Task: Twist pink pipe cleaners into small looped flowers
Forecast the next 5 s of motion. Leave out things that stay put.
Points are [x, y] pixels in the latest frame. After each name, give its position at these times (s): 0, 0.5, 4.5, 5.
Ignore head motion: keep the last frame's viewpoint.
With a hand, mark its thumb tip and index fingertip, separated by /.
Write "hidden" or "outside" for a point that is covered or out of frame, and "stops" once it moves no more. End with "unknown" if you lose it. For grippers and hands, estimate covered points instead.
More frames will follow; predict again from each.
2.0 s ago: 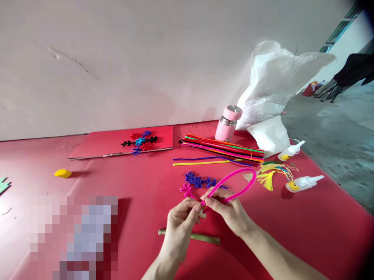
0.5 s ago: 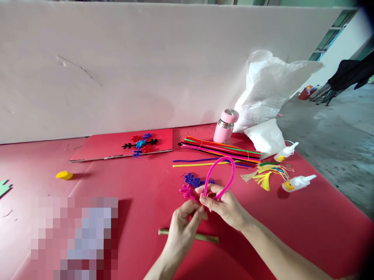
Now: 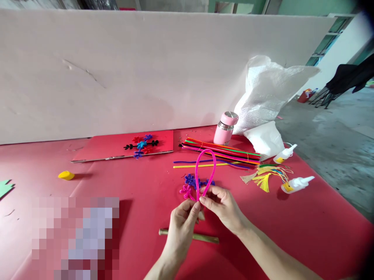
pink pipe cleaner: [198, 171] [203, 175] [208, 199] [200, 192]
left hand: [201, 202]/[202, 214] [206, 205]/[212, 218] unknown
right hand: [201, 199]/[198, 198] [204, 196]/[205, 202] [210, 157]/[209, 165] [220, 151]/[223, 154]

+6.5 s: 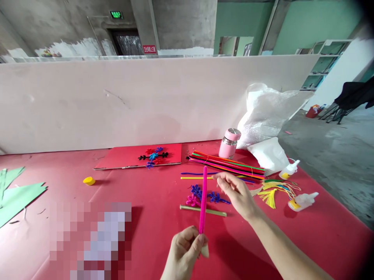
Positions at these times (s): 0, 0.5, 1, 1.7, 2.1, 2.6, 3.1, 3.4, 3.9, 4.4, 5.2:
pink pipe cleaner: [203, 201] [211, 213] [207, 212] [203, 205] [201, 245] [190, 268] [194, 249] [201, 250] [197, 247] [192, 250] [162, 260]
left hand: [206, 234]/[207, 253] [207, 251]/[207, 276] [187, 248]/[186, 270] [196, 238]/[196, 261] [184, 250]/[196, 240] [204, 215]/[210, 228] [207, 210]/[210, 219] [207, 210]/[215, 220] [207, 212]/[212, 222] [207, 216]/[211, 227] [208, 261]/[211, 279]
right hand: [219, 181]/[214, 182] [216, 176]/[216, 183] [228, 177]/[232, 187] [214, 171]/[220, 180] [205, 196]/[216, 202] [201, 212]/[210, 221] [208, 205]/[206, 208] [208, 206]/[209, 213] [209, 202]/[205, 208] [210, 213]/[202, 210] [222, 257]/[231, 263]

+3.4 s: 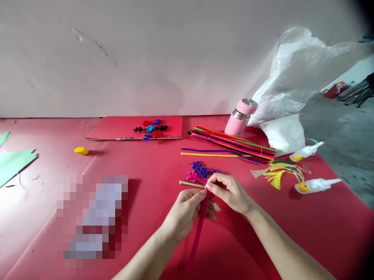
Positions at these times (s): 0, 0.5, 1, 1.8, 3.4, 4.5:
pink pipe cleaner: [199, 227] [195, 224] [189, 226] [157, 234] [149, 241] hidden
left hand: [208, 189]/[217, 199] [207, 191]/[213, 200] [207, 194]/[211, 205] [206, 236]/[208, 253] [204, 244]/[197, 250] [197, 238]/[198, 254]
right hand: [209, 185]/[210, 192] [211, 181]/[206, 186] [211, 192]/[202, 188] [221, 234]/[229, 240] [209, 221]/[214, 240] [201, 220]/[213, 230]

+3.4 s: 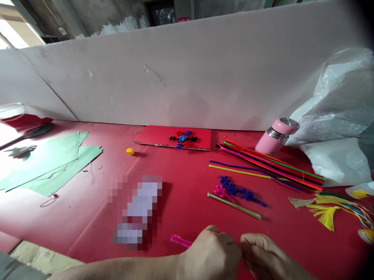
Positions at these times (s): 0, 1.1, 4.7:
left hand: [237, 265]/[230, 269] [231, 255]/[233, 273] [141, 217]/[128, 199]
right hand: [248, 240]/[250, 264] [237, 237]/[250, 252] unknown

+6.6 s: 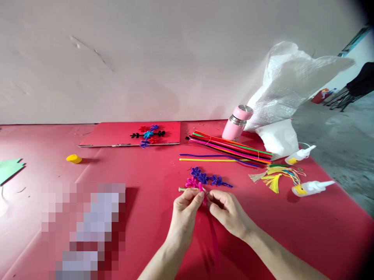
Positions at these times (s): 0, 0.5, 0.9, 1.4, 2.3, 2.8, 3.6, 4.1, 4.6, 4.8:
pink pipe cleaner: [210, 218] [209, 210] [207, 209] [204, 216] [209, 209] [207, 212] [215, 203] [213, 223] [206, 208] [207, 207]
left hand: [204, 193]/[206, 198] [206, 194]/[208, 201] [209, 197]/[211, 198] [210, 196]/[211, 205] [212, 196]/[216, 202] [214, 198]/[212, 207] [217, 198]/[214, 212] [213, 196]/[212, 202] [210, 197]/[211, 208] [210, 200]/[210, 211]
right hand: [210, 205]/[216, 210] [215, 201]/[216, 205] [215, 204]/[214, 207] [217, 204]/[214, 187] [216, 213]/[211, 185] [219, 210]/[212, 183] [220, 199]/[224, 176] [221, 197]/[224, 177] [217, 208]/[215, 187] [217, 207]/[217, 189]

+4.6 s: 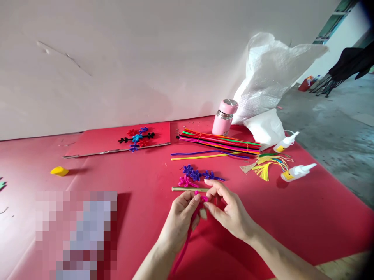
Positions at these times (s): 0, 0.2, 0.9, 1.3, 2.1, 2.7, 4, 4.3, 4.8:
pink pipe cleaner: [198, 205] [198, 204] [201, 202] [202, 201] [201, 200] [196, 215] [201, 206] [206, 208] [167, 249]
left hand: [200, 194]/[202, 204] [201, 197]/[202, 208] [202, 200]/[200, 214] [203, 201]/[203, 215] [202, 200]/[200, 214] [200, 199]/[205, 210] [204, 206]/[206, 219] [205, 220]/[204, 232] [222, 269]/outside
right hand: [208, 204]/[205, 184] [208, 202]/[206, 185] [210, 205]/[208, 188] [210, 204]/[208, 192] [212, 201]/[210, 184] [210, 205]/[207, 189] [213, 210]/[200, 205] [214, 219]/[199, 218] outside/[206, 246]

